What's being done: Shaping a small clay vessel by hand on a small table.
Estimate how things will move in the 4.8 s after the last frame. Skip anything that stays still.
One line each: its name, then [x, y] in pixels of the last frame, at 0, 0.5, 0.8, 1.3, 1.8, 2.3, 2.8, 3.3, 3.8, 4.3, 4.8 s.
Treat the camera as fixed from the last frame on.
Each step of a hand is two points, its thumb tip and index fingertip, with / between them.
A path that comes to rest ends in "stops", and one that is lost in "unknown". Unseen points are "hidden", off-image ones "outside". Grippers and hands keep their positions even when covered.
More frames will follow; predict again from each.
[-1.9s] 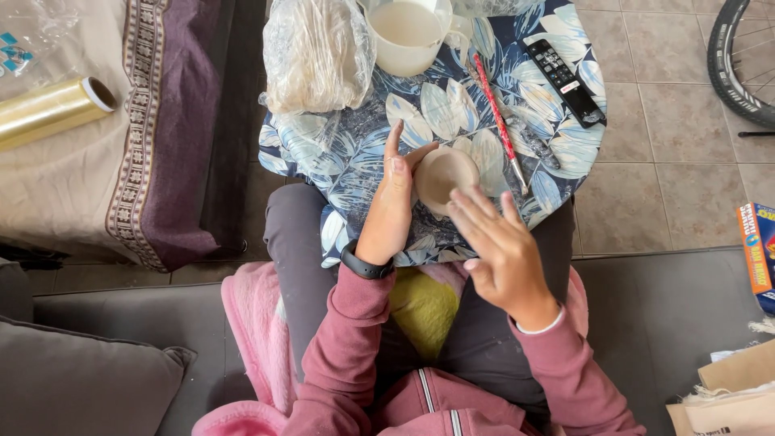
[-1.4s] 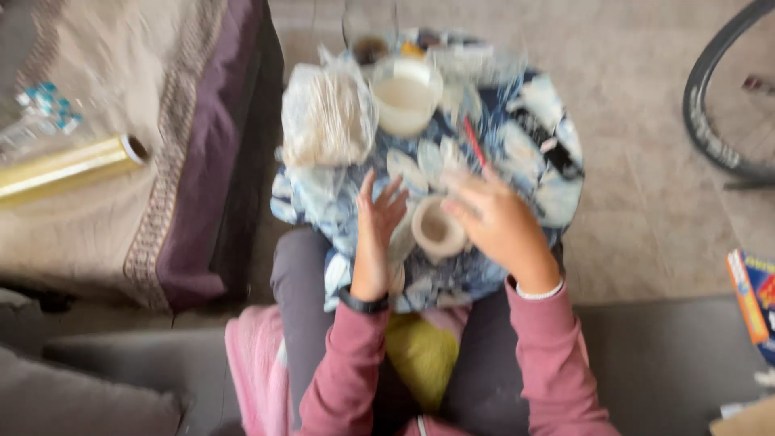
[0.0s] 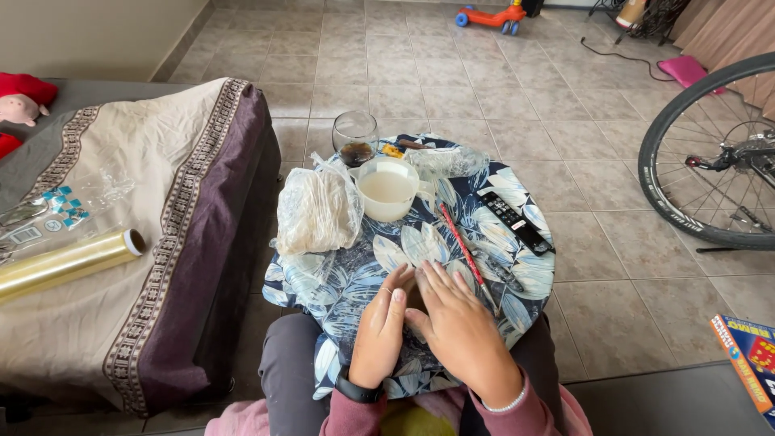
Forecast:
left hand: [401, 294]/[407, 266] [378, 284]/[386, 255] [410, 303]/[406, 262] [448, 354]/[407, 253] [437, 349]/[412, 259] [419, 320]/[409, 255] [432, 328]/[384, 246] [444, 341]/[377, 249] [430, 340]/[385, 252] [443, 335]/[378, 246] [422, 324]/[366, 250]
right hand: [405, 314]/[418, 270] [396, 351]/[398, 307] [452, 344]/[435, 321] [427, 279]/[419, 270] [420, 341]/[443, 291] [388, 364]/[398, 297] [402, 313]/[406, 272] [436, 349]/[429, 296] [437, 372]/[423, 325] [452, 316]/[420, 268] [391, 328]/[394, 302]

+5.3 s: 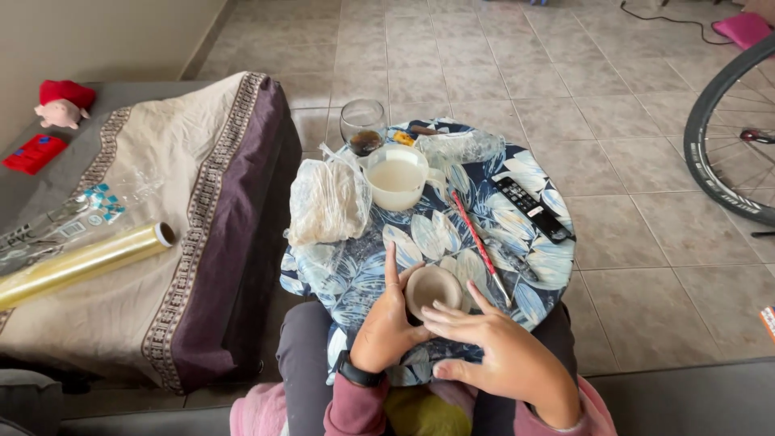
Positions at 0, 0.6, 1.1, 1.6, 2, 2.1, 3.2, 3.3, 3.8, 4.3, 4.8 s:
left hand: [430, 334]/[390, 243] [437, 337]/[396, 249] [446, 342]/[393, 248] [446, 341]/[398, 249] [451, 345]/[407, 252] [452, 346]/[407, 252] [431, 324]/[406, 251] [428, 326]/[407, 252] [451, 337]/[409, 252] [433, 331]/[389, 247] [449, 342]/[394, 248]
right hand: [434, 375]/[422, 324] [424, 322]/[435, 265] [453, 281]/[462, 261] [436, 318]/[441, 269] [451, 277]/[450, 270] [446, 283]/[446, 261] [413, 329]/[407, 292] [415, 336]/[410, 301] [449, 330]/[444, 292] [416, 333]/[405, 307] [462, 313]/[445, 296]

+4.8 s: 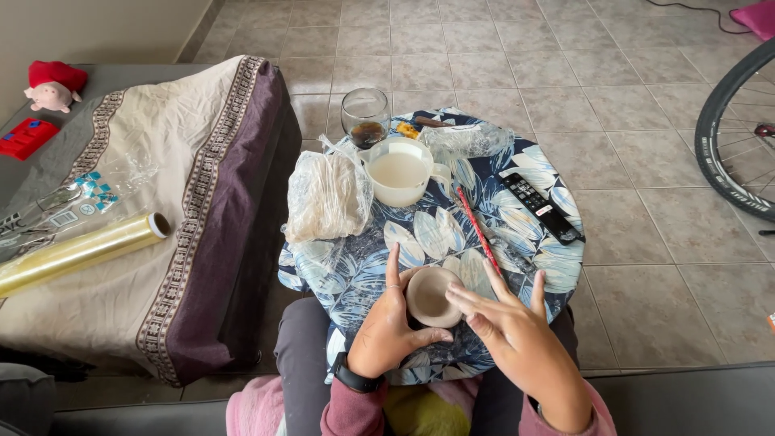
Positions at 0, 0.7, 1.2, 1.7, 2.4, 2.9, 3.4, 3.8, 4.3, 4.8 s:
small clay cup: [434, 297] [430, 295] [434, 295] [430, 296] [433, 295] [435, 296] [437, 295] [435, 295] [422, 296] [411, 306]
left hand: [450, 343]/[394, 244] [433, 334]/[397, 243] [451, 340]/[396, 245] [441, 334]/[396, 245] [447, 341]/[398, 244] [451, 342]/[402, 244] [453, 342]/[402, 244] [453, 342]/[405, 245] [438, 329]/[407, 255] [416, 335]/[379, 254]
right hand: [464, 315]/[447, 295] [416, 325]/[405, 301] [449, 335]/[432, 320] [424, 305]/[417, 269] [449, 312]/[452, 260] [451, 281]/[453, 265] [458, 321]/[462, 279] [451, 284]/[451, 262] [402, 282]/[417, 287] [398, 323]/[417, 338]

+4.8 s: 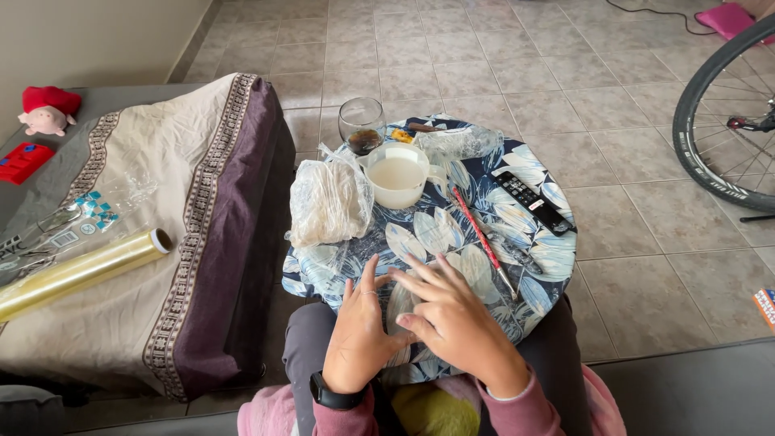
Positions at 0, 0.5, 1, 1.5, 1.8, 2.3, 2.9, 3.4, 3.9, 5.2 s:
small clay cup: [409, 305] [435, 294] [435, 292] [436, 290] [434, 290] [422, 291] [412, 290] [437, 291] [438, 294] [425, 293]
left hand: [416, 334]/[375, 257] [459, 344]/[409, 252] [455, 329]/[407, 247] [443, 321]/[407, 247] [445, 332]/[411, 253] [431, 330]/[394, 247] [417, 312]/[382, 246] [440, 356]/[394, 250] [450, 353]/[398, 250] [444, 358]/[390, 257]
right hand: [398, 321]/[417, 336] [451, 280]/[443, 273] [441, 282]/[433, 267] [438, 314]/[460, 260] [428, 291]/[446, 250] [407, 281]/[419, 269] [391, 309]/[407, 318] [434, 328]/[436, 325] [457, 298]/[480, 328] [403, 296]/[421, 282]

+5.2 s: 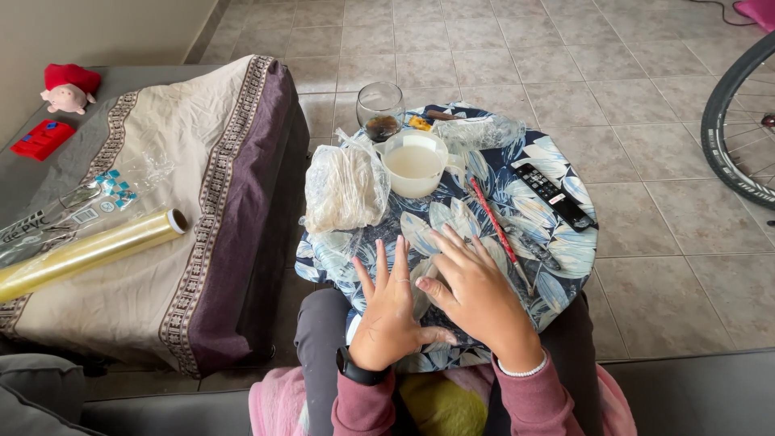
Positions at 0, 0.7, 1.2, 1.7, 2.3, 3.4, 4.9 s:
left hand: [454, 347]/[404, 244] [456, 353]/[412, 248] [455, 347]/[417, 253] [461, 349]/[402, 243] [429, 336]/[405, 246] [445, 352]/[403, 246] [434, 348]/[393, 244]
right hand: [416, 283]/[435, 270] [459, 314]/[482, 333] [452, 269]/[470, 287] [421, 270]/[450, 275] [410, 310]/[419, 308] [446, 268]/[474, 289] [468, 297]/[484, 323]

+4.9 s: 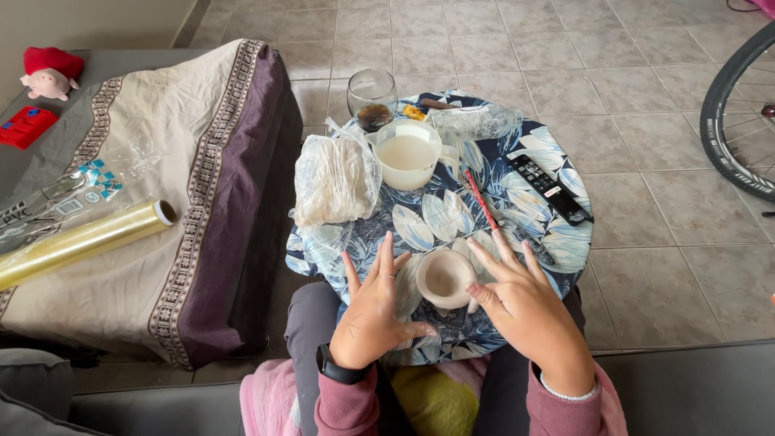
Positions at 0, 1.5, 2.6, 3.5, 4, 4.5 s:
left hand: [431, 340]/[389, 236] [427, 333]/[385, 234] [441, 337]/[398, 235] [422, 335]/[404, 243] [429, 340]/[393, 235] [430, 341]/[403, 235]
right hand: [465, 288]/[481, 315] [444, 296]/[459, 316] [422, 251]/[458, 268] [418, 305]/[428, 303] [462, 293]/[473, 318] [465, 267]/[482, 290]

